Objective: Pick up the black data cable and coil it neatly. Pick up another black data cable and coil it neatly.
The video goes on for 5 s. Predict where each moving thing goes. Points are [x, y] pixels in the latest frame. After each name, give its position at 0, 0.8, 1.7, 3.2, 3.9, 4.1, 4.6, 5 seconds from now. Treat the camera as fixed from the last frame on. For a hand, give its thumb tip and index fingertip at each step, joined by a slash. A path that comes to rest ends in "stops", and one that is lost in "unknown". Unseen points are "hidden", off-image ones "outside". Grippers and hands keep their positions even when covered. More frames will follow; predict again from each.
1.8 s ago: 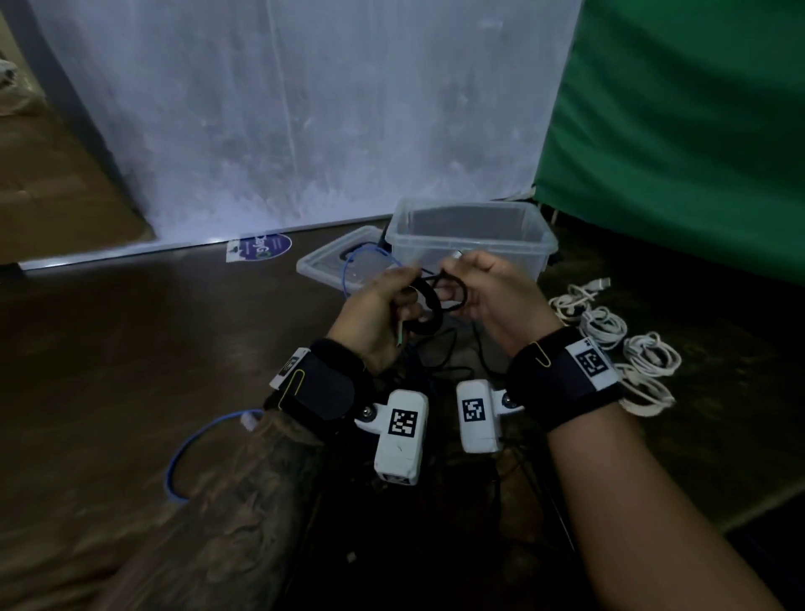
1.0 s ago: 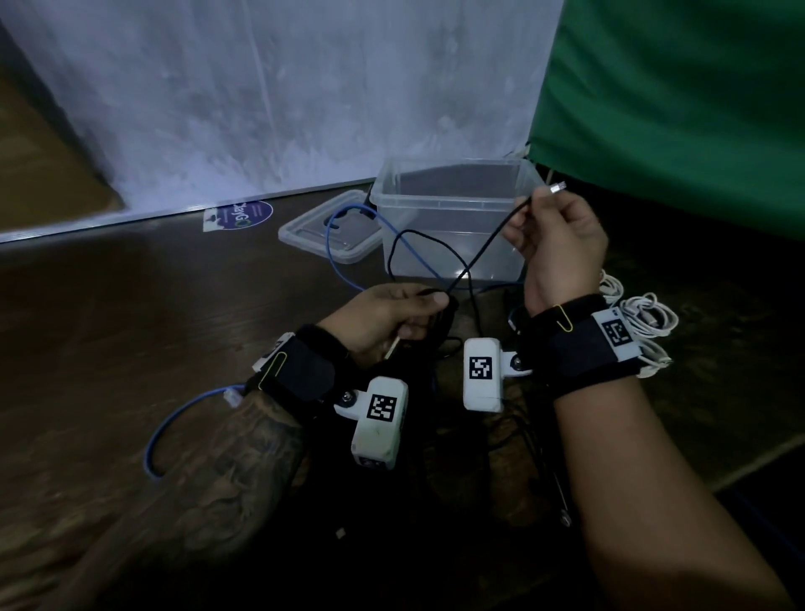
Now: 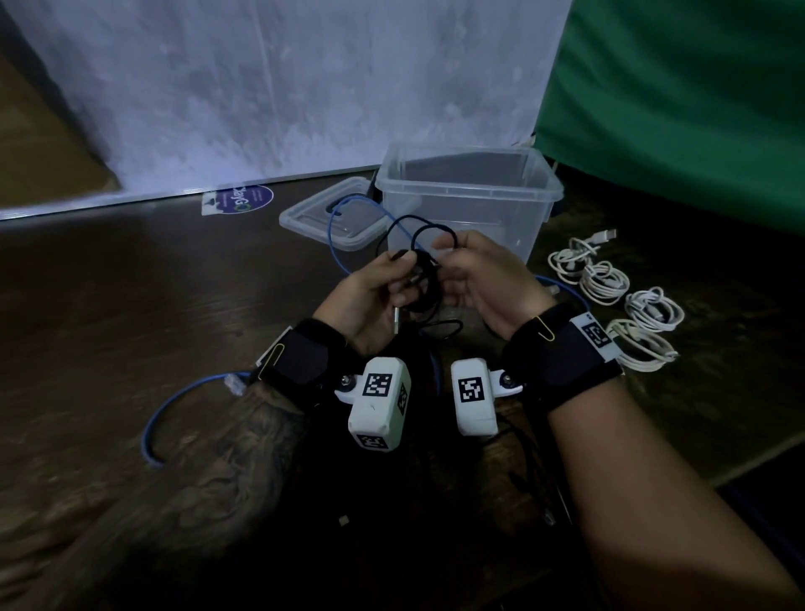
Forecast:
black data cable: [426, 275] [433, 278] [451, 291] [558, 241] [565, 292] [550, 309] stops
black data cable: hidden hidden hidden hidden [416, 321] [418, 318] [477, 159] [469, 191]
left hand: [414, 258]/[401, 274] [428, 266]/[428, 261] [438, 277]/[430, 282] [513, 268]/[511, 264] [420, 324]/[397, 302] [402, 306]/[406, 301] [462, 224]/[446, 171] [402, 201]/[386, 234]
right hand: [433, 255]/[431, 246] [437, 232]/[426, 251] [504, 203]/[498, 211] [565, 246]/[584, 228] [578, 290]/[576, 278] [568, 301]/[570, 294] [530, 118]/[515, 138] [550, 61]/[526, 81]

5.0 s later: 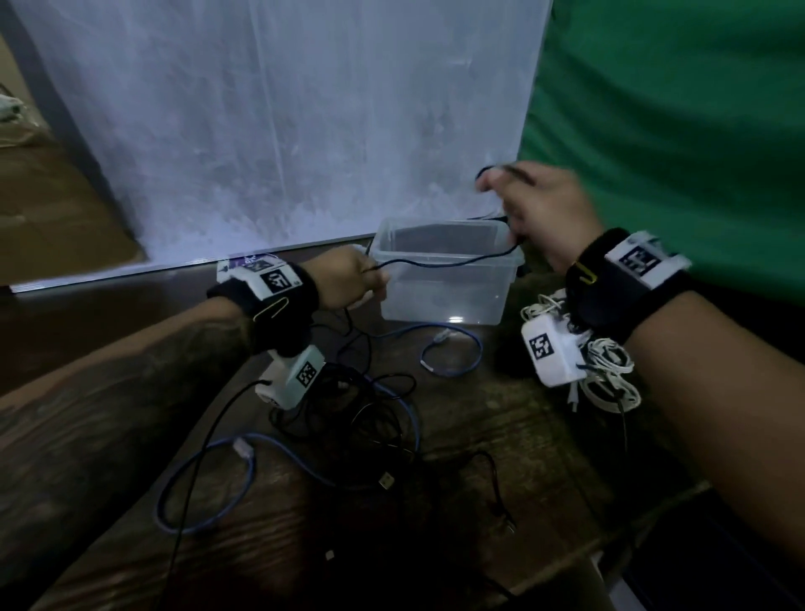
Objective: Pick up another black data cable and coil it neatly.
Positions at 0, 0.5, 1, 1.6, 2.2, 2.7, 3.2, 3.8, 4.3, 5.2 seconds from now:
black data cable: [443, 262] [453, 174] [435, 251] [540, 166] [497, 180] [454, 268] [430, 346] [424, 332] [406, 275] [403, 290]
left hand: [390, 270]/[378, 297] [376, 277]/[371, 287] [427, 234]/[418, 254] [393, 311]/[389, 331] [386, 276]/[386, 292] [409, 249]/[407, 277] [342, 224]/[347, 250] [385, 234]/[396, 254] [371, 250]/[382, 248] [397, 291]/[413, 296]
right hand: [495, 172]/[479, 184] [554, 127]/[543, 154] [418, 218]/[447, 244] [579, 95]/[572, 106] [513, 118]/[517, 152] [397, 245]/[409, 256] [438, 326]/[446, 298] [397, 252]/[457, 281] [408, 256]/[401, 272] [422, 265]/[415, 279]

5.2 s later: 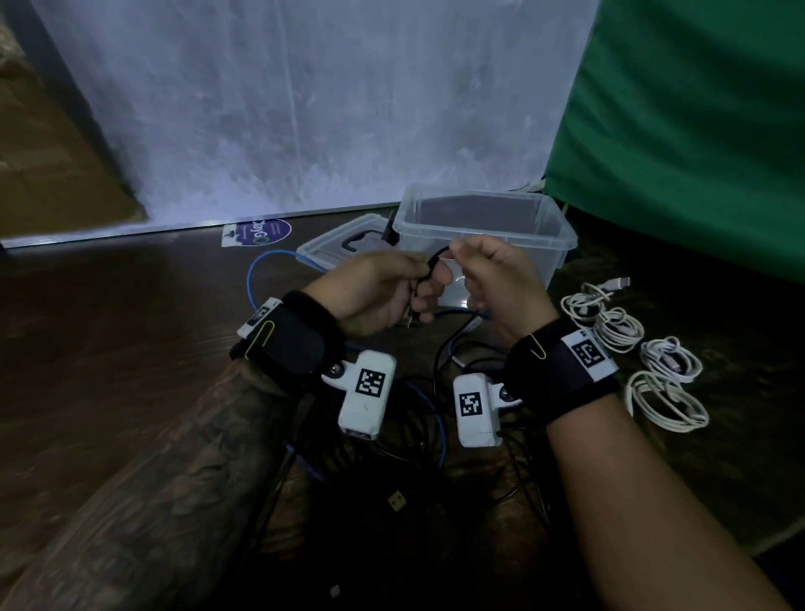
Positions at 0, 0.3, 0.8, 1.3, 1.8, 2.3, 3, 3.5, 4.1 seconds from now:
black data cable: [434, 271] [401, 254] [414, 272] [406, 252] [404, 272] [413, 242] [423, 285] [426, 257] [433, 296]
left hand: [428, 272]/[448, 280] [395, 231]/[404, 226] [411, 267]/[428, 280] [400, 226]/[415, 217] [408, 262]/[421, 273] [398, 218]/[417, 214] [428, 258]/[446, 285] [414, 233]/[437, 227] [441, 271]/[457, 298]
right hand: [458, 242]/[449, 258] [416, 291]/[399, 296] [450, 248]/[440, 269] [434, 278]/[420, 289] [424, 276]/[417, 295] [443, 263]/[428, 279] [466, 242]/[455, 255] [440, 286]/[431, 298] [459, 250]/[461, 268]

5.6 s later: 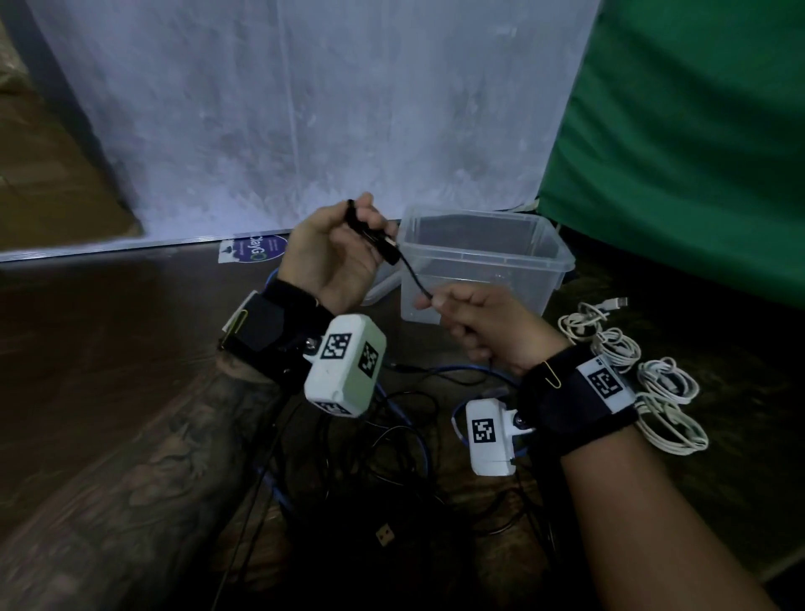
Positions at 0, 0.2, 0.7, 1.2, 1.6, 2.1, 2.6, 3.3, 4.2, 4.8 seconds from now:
black data cable: [376, 238] [360, 234] [420, 301] [427, 271] [428, 267] [439, 278] [429, 288] [442, 300] [455, 307] [443, 306]
left hand: [354, 206]/[371, 202] [331, 202]/[350, 205] [442, 268]/[442, 309] [411, 225]/[398, 263] [407, 226]/[419, 254] [427, 241]/[442, 252] [423, 250]/[426, 258] [435, 266]/[437, 263] [463, 275]/[455, 271] [461, 282]/[449, 284]
right hand: [437, 296]/[418, 304] [425, 305]/[404, 313] [490, 245]/[473, 258] [455, 279]/[432, 251] [449, 264]/[431, 241] [461, 265]/[443, 245] [460, 264]/[437, 260] [478, 268]/[466, 257] [471, 248]/[462, 277] [467, 264]/[444, 271]

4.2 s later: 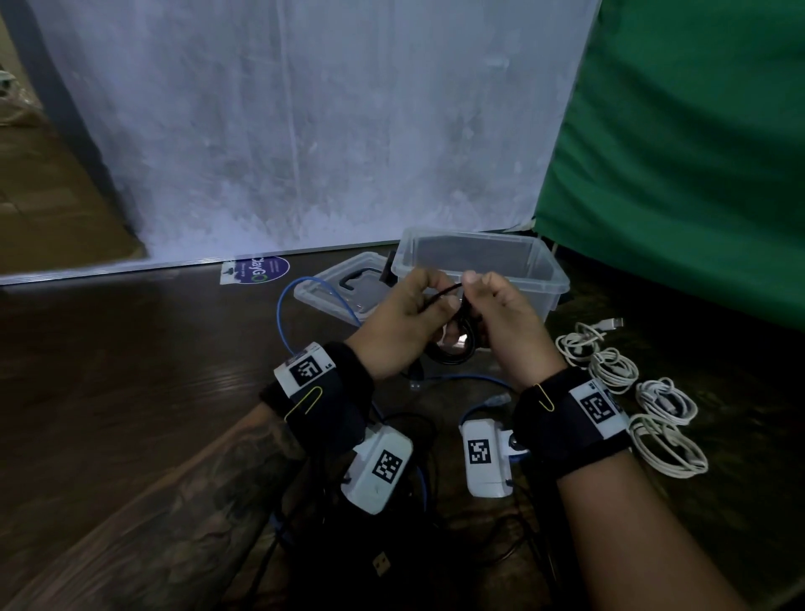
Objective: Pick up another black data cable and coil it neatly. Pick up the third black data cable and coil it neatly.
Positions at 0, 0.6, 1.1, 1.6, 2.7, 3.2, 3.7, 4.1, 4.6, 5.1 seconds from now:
black data cable: [452, 330] [441, 330] [444, 347] [428, 302] [436, 316] [428, 314] [451, 303] [571, 371] [535, 378] [535, 378]
black data cable: hidden hidden hidden hidden hidden hidden hidden [402, 466] [408, 437] [489, 240]
left hand: [458, 299]/[451, 295] [457, 306]/[445, 307] [453, 301]/[449, 332] [432, 274]/[435, 293] [433, 292]/[444, 282] [418, 284]/[426, 289] [432, 280]/[437, 276] [403, 417]/[407, 414] [398, 398]/[405, 408] [435, 292]/[438, 304]
right hand: [467, 272]/[458, 301] [462, 288]/[441, 295] [503, 260]/[498, 265] [488, 270]/[495, 262] [433, 306]/[425, 320] [445, 311]/[447, 292] [477, 297]/[483, 282] [592, 358]/[600, 350] [545, 341]/[546, 342] [553, 189]/[543, 207]

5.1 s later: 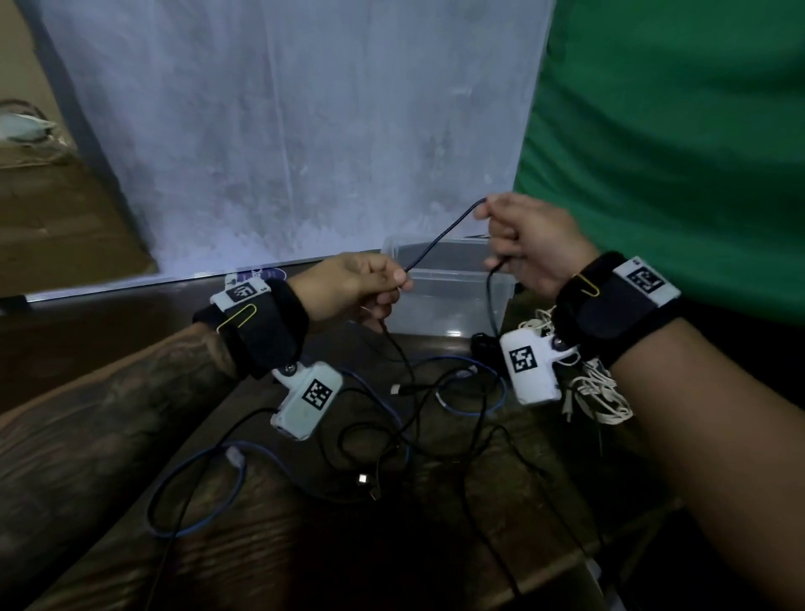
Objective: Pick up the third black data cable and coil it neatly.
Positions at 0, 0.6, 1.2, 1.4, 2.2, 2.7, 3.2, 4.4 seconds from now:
black data cable: [440, 239] [417, 142] [434, 215] [454, 232] [423, 237] [380, 262] [381, 273] [391, 291]
left hand: [404, 281]/[407, 291] [386, 234]/[391, 256] [393, 228]/[429, 290] [381, 241]/[401, 261] [390, 254]/[393, 283] [373, 240]/[385, 231] [381, 265]/[391, 273] [403, 279]/[411, 294]
right hand: [488, 199]/[480, 213] [499, 187]/[485, 210] [496, 168]/[485, 180] [501, 197]/[510, 213] [456, 220]/[450, 231] [401, 287]/[402, 294] [391, 298]/[397, 314] [407, 268]/[416, 284]

